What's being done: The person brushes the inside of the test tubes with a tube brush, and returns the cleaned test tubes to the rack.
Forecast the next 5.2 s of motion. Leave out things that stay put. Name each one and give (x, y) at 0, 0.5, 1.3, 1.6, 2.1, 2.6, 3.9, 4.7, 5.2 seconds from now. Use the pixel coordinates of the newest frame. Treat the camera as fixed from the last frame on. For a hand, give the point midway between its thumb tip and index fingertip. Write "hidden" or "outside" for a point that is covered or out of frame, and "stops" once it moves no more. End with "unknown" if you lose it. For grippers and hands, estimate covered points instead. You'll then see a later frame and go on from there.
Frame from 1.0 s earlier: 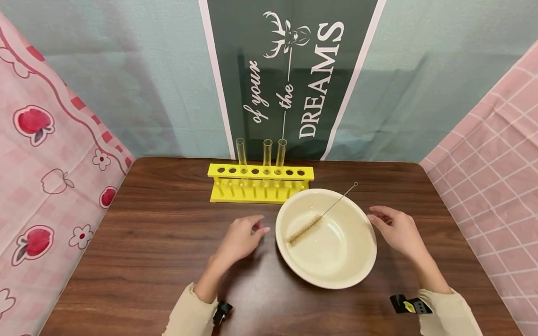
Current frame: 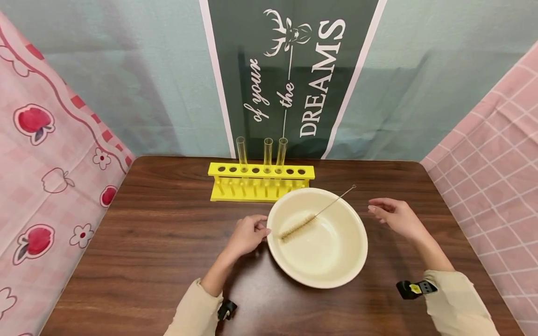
cream plastic basin: (317, 238) (290, 238) (274, 241) stops
wire test tube brush: (317, 215) (297, 216) (285, 215) (286, 218) stops
clear glass test tube: (243, 162) (243, 162) (243, 162) (243, 162) (243, 162) (243, 162) (243, 162) (243, 162) (244, 150)
left hand: (274, 226) (248, 223) (236, 216) (236, 211) (237, 208) (237, 207) (243, 158) (251, 163) (254, 148)
right hand: (378, 206) (359, 205) (329, 196) (330, 204) (332, 210) (333, 215) stops

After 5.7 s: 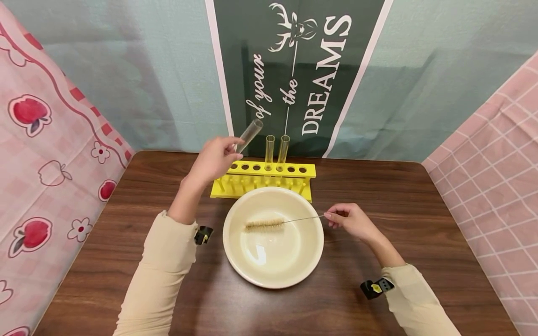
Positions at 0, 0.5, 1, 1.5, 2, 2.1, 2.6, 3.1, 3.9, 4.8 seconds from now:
wire test tube brush: (288, 221) (288, 221) (292, 224) (301, 214) (305, 204) (304, 206) (304, 209) (304, 208) (295, 214) (287, 212)
clear glass test tube: (229, 154) (212, 182) (206, 199) (206, 206) (209, 209) (210, 209) (212, 211) (214, 211) stops
left hand: (247, 148) (228, 182) (221, 199) (217, 208) (219, 211) (220, 212) (224, 214) stops
right hand: (332, 219) (333, 219) (337, 219) (352, 210) (358, 206) (357, 207) (357, 208) (357, 209) (347, 214) (342, 216)

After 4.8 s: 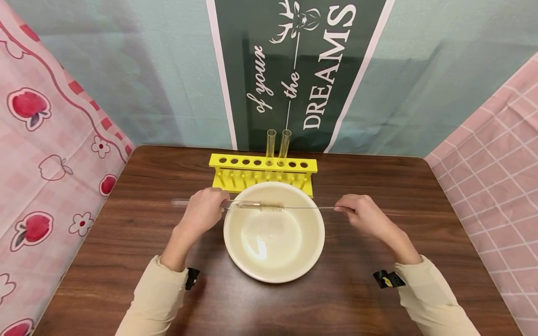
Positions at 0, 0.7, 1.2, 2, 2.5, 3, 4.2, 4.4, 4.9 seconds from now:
wire test tube brush: (288, 207) (267, 208) (252, 207) (253, 209) (257, 209) (266, 208) (303, 208) (300, 208) (292, 211)
clear glass test tube: (216, 203) (231, 203) (241, 205) (243, 207) (244, 207) (238, 206) (202, 205) (206, 204) (214, 208)
left hand: (227, 207) (241, 205) (250, 207) (251, 206) (249, 207) (243, 206) (210, 205) (213, 207) (219, 212)
right hand: (343, 212) (321, 212) (305, 217) (305, 218) (309, 218) (320, 214) (358, 214) (356, 214) (348, 214)

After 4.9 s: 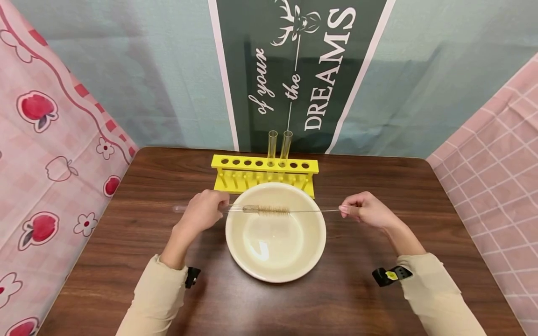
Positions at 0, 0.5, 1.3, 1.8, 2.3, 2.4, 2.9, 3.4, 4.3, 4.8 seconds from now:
wire test tube brush: (293, 211) (278, 212) (258, 210) (250, 210) (251, 211) (252, 211) (255, 211) (262, 211) (289, 213) (307, 214)
clear glass test tube: (216, 208) (220, 209) (234, 208) (241, 209) (243, 210) (242, 209) (243, 210) (240, 211) (215, 209) (204, 211)
left hand: (221, 212) (229, 214) (242, 207) (247, 206) (249, 211) (250, 213) (250, 214) (246, 213) (220, 213) (211, 214)
right hand: (349, 214) (332, 217) (309, 216) (301, 218) (303, 217) (304, 218) (308, 219) (315, 218) (346, 219) (365, 222)

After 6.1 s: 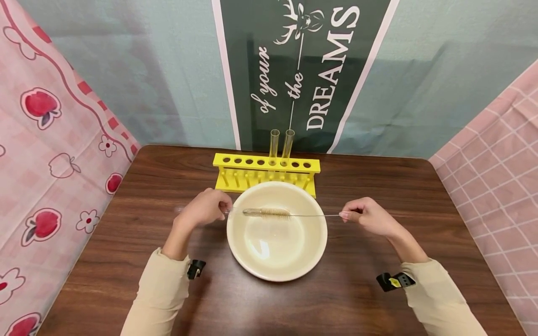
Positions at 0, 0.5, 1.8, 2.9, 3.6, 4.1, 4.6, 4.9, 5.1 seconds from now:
wire test tube brush: (293, 216) (277, 213) (252, 211) (264, 210) (280, 212) (294, 212) (306, 212) (306, 216) (306, 218)
clear glass test tube: (218, 211) (220, 208) (244, 209) (246, 209) (232, 208) (213, 205) (203, 185) (204, 168) (208, 154)
left hand: (229, 217) (233, 215) (255, 215) (257, 215) (239, 212) (222, 210) (209, 185) (210, 165) (212, 153)
right hand: (350, 220) (329, 218) (304, 219) (319, 216) (337, 220) (352, 221) (366, 222) (366, 225) (365, 227)

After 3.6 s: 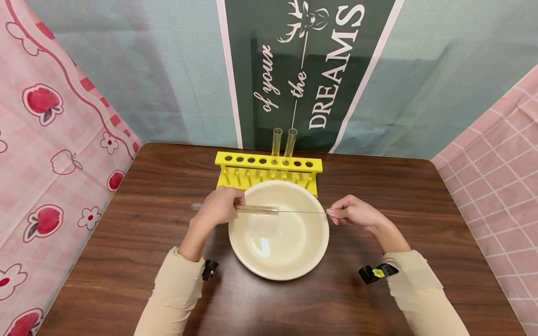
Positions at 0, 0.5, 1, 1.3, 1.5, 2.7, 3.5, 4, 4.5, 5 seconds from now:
wire test tube brush: (282, 211) (296, 211) (308, 211) (308, 216) (308, 218) (306, 222) stops
clear glass test tube: (234, 207) (215, 204) (205, 184) (206, 167) (210, 152) (226, 140) (226, 150) stops
left hand: (241, 211) (224, 209) (211, 183) (212, 163) (214, 152) (231, 141) (228, 148) (242, 160) (271, 160) (279, 159)
right hand: (339, 220) (355, 221) (368, 223) (368, 226) (368, 227) (364, 231) (363, 232) (361, 231) (357, 227) (357, 224)

